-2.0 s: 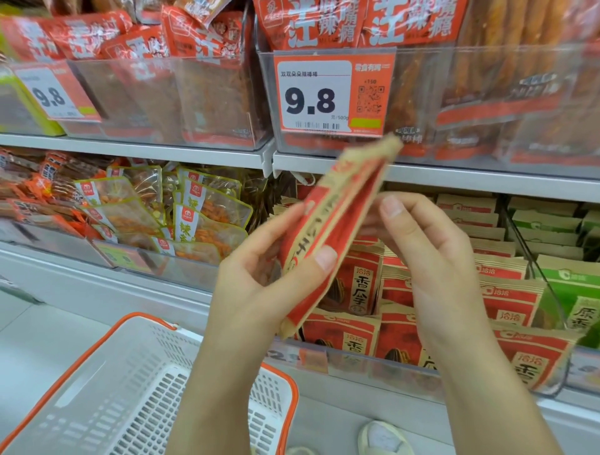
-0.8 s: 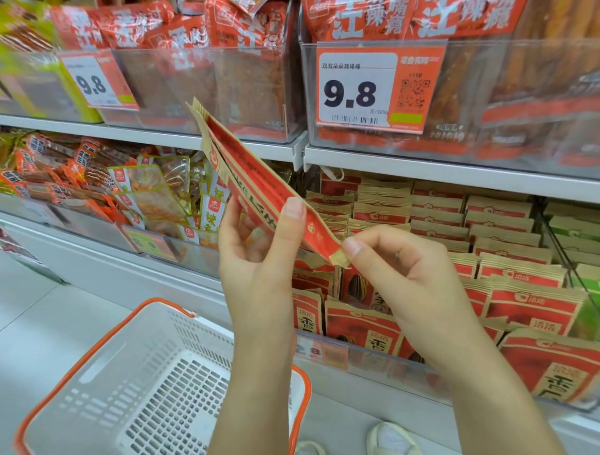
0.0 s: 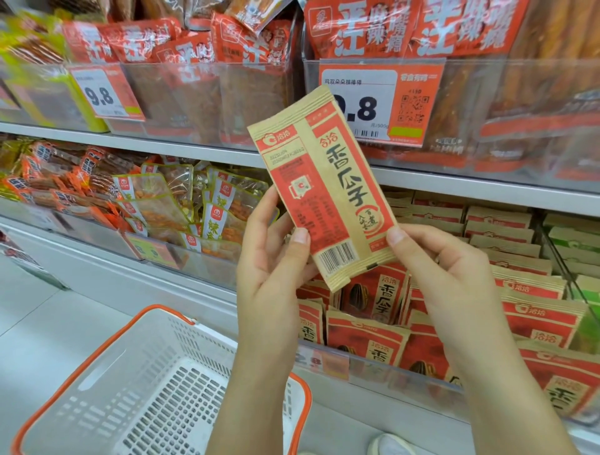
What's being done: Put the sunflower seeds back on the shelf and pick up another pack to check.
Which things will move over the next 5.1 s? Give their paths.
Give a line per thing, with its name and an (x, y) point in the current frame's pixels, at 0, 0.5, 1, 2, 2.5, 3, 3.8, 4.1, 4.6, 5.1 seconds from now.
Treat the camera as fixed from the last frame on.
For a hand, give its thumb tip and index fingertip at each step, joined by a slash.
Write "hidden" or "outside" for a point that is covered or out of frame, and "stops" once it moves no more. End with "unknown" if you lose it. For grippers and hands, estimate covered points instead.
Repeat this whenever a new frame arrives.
red and tan sunflower seed pack: (326, 186) (325, 192) (324, 198) hidden hidden hidden hidden hidden hidden hidden
red and tan sunflower seed pack: (366, 341) (366, 341) (366, 341) (366, 341) (385, 295) (434, 253) (366, 208) (363, 211) (372, 214) (401, 220)

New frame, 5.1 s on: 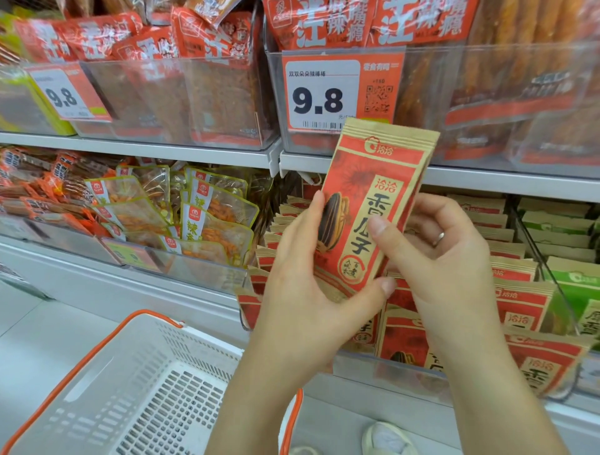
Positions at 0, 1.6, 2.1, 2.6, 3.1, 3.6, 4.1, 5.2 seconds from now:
red and tan sunflower seed pack: (370, 211) (244, 197) (253, 200) (312, 216) (339, 213) (339, 238) (336, 242) (281, 205)
left hand: (393, 284)/(327, 189) (280, 222)/(262, 198) (283, 226)/(260, 197) (300, 233)/(315, 218) (299, 238)/(311, 211) (293, 236)/(323, 227) (286, 234)/(324, 233) (244, 226)/(275, 212)
right hand: (379, 225)/(390, 200) (315, 281)/(310, 267) (314, 270)/(309, 274) (345, 241)/(355, 192) (381, 229)/(367, 194) (386, 212)/(360, 209) (374, 203)/(360, 216) (320, 284)/(315, 297)

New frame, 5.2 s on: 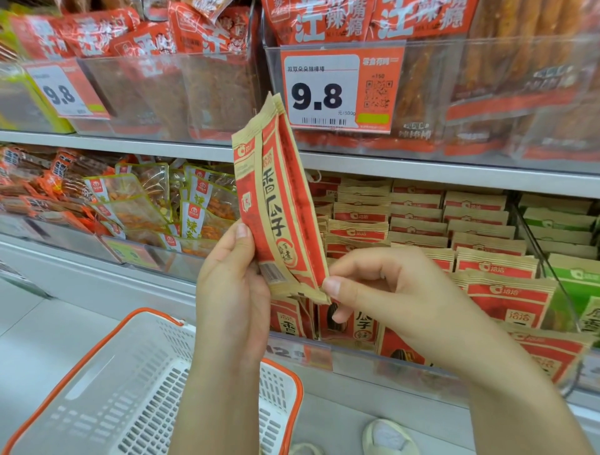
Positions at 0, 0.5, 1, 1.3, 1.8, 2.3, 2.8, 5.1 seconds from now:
red and tan sunflower seed pack: (279, 202) (301, 177) (345, 221) (340, 238) (338, 258) (348, 328) (358, 334) (358, 334)
left hand: (242, 224)/(274, 209) (278, 207)/(272, 173) (342, 244)/(327, 175) (341, 255)/(301, 180) (328, 258)/(325, 223) (344, 259)/(331, 280) (423, 241)/(423, 237) (481, 253)/(425, 285)

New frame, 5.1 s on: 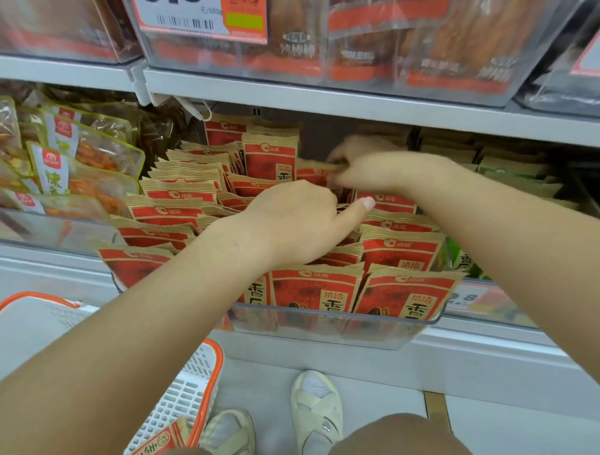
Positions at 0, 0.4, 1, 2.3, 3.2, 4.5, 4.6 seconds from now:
red and tan sunflower seed pack: (317, 174) (331, 191) (318, 175) (207, 132) (219, 146) (171, 137) (167, 136)
left hand: (371, 192)/(327, 233) (327, 170)/(324, 179) (266, 163)/(279, 155) (190, 121)/(203, 120) (205, 152)/(200, 114) unknown
right hand: (328, 172)/(322, 156) (324, 172)/(329, 180) (342, 152)/(322, 145) (239, 115)/(235, 80) (202, 131)/(220, 107) (269, 106)/(249, 112) (244, 128)/(225, 133)

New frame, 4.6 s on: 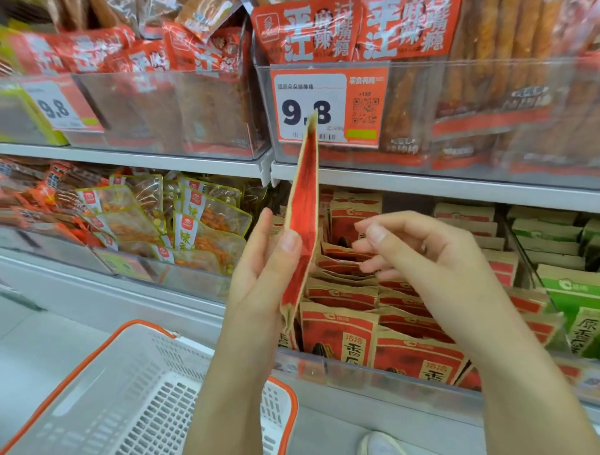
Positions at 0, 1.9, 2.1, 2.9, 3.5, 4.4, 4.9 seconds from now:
red and tan sunflower seed pack: (302, 225) hidden (290, 250) (334, 272) (221, 225) (218, 224) (301, 250)

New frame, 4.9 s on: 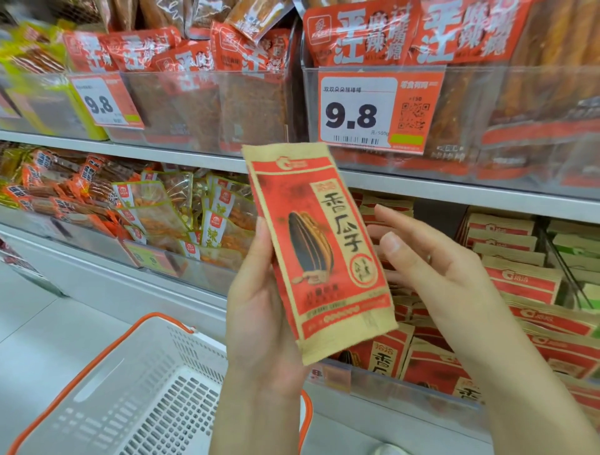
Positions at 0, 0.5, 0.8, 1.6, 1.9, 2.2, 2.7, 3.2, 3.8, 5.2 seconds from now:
red and tan sunflower seed pack: (342, 254) (409, 280) (433, 261) (503, 243) (463, 241) (450, 241) (456, 236) (439, 240) (438, 233) (444, 224)
right hand: (379, 234)/(369, 203) (450, 229)/(437, 234) (467, 229)/(468, 229) (558, 253)/(554, 216) (506, 239)/(487, 221) (483, 230)/(474, 233) (494, 233)/(494, 250) (462, 218)/(469, 231) (441, 233)/(429, 236) (472, 236)/(468, 246)

